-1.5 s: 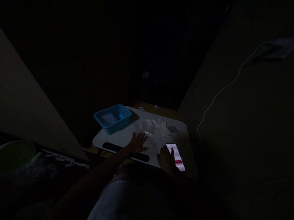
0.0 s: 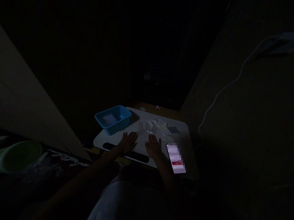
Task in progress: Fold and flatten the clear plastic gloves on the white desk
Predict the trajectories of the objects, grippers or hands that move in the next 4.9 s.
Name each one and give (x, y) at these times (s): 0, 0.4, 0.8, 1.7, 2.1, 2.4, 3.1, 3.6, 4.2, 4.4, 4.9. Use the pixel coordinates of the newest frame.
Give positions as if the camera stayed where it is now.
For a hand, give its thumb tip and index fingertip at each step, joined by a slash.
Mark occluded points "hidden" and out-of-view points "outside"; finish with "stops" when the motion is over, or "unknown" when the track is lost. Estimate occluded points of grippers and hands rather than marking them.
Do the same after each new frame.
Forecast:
left hand: (137, 143)/(139, 135) (133, 144)/(135, 135) (134, 148)/(136, 138) (139, 147)/(139, 138) (134, 150)/(133, 139) (141, 141)/(143, 134) (134, 149)/(136, 140) (142, 142)/(144, 136) (136, 148)/(137, 138) (132, 150)/(132, 138) (142, 143)/(145, 136)

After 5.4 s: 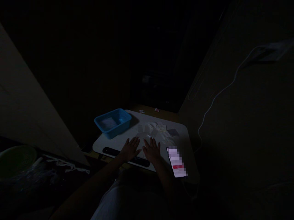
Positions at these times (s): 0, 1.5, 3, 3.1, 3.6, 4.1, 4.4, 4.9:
left hand: (140, 151)/(140, 140) (144, 145)/(147, 140) stops
right hand: (143, 147)/(145, 140) (143, 147)/(145, 141) (156, 146)/(154, 140) (154, 147)/(152, 142) (156, 152)/(151, 147) (159, 162)/(151, 157) (161, 168)/(153, 163) (158, 168)/(151, 162)

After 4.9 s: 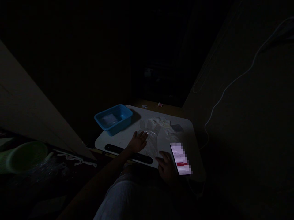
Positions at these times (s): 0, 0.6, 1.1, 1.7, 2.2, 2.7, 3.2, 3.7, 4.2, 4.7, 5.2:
right hand: (161, 165)/(154, 158) (163, 164)/(157, 163) (163, 163)/(158, 162) (164, 163)/(158, 162) (163, 163)/(158, 162) (163, 163)/(158, 162) (163, 164)/(157, 162) (163, 164)/(158, 162) (163, 163)/(157, 161) (150, 143)/(152, 136) (149, 144)/(153, 136)

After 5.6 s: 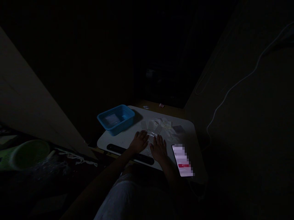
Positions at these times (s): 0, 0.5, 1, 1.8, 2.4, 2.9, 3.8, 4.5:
left hand: (147, 142)/(149, 136) (147, 141)/(148, 136) (148, 142)/(150, 136) (148, 142)/(151, 136) (148, 142)/(150, 136) (148, 142)/(150, 136) (143, 137)/(145, 137) (137, 155)/(142, 148)

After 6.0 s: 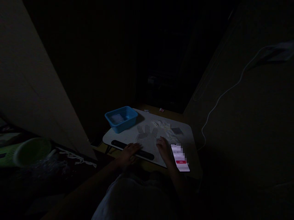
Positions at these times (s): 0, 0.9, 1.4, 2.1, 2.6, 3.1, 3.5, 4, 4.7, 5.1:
left hand: (136, 156)/(143, 147) (136, 156)/(144, 148) (140, 155)/(142, 154) (141, 150)/(144, 147) (141, 144)/(143, 145) (142, 138)/(141, 143) (139, 140)/(141, 140) (137, 141)/(138, 142) (138, 138)/(137, 142) (138, 139)/(136, 141)
right hand: (158, 145)/(160, 136) (153, 147)/(150, 142) (154, 149)/(150, 144) (151, 151)/(147, 147) (157, 150)/(151, 142) (155, 152)/(154, 144) (157, 147)/(155, 145) (157, 145)/(155, 144) (156, 143)/(156, 149) (156, 143)/(156, 150)

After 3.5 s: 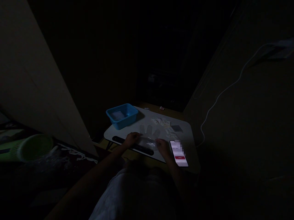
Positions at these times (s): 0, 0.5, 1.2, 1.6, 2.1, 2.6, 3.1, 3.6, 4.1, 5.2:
left hand: (139, 136)/(141, 136) (138, 137)/(139, 138) (139, 135)/(137, 138) (138, 135)/(136, 137) (138, 135)/(136, 137) (138, 135)/(136, 137) (138, 135)/(137, 137) (138, 135)/(136, 137) (138, 135)/(136, 137) (134, 134)/(132, 133)
right hand: (157, 143)/(154, 141) (157, 141)/(154, 141) (156, 140)/(156, 146) (156, 140)/(156, 146) (156, 139)/(156, 146) (156, 139)/(155, 144) (155, 141)/(155, 140) (156, 142)/(156, 138) (150, 142)/(153, 134) (148, 142)/(155, 136)

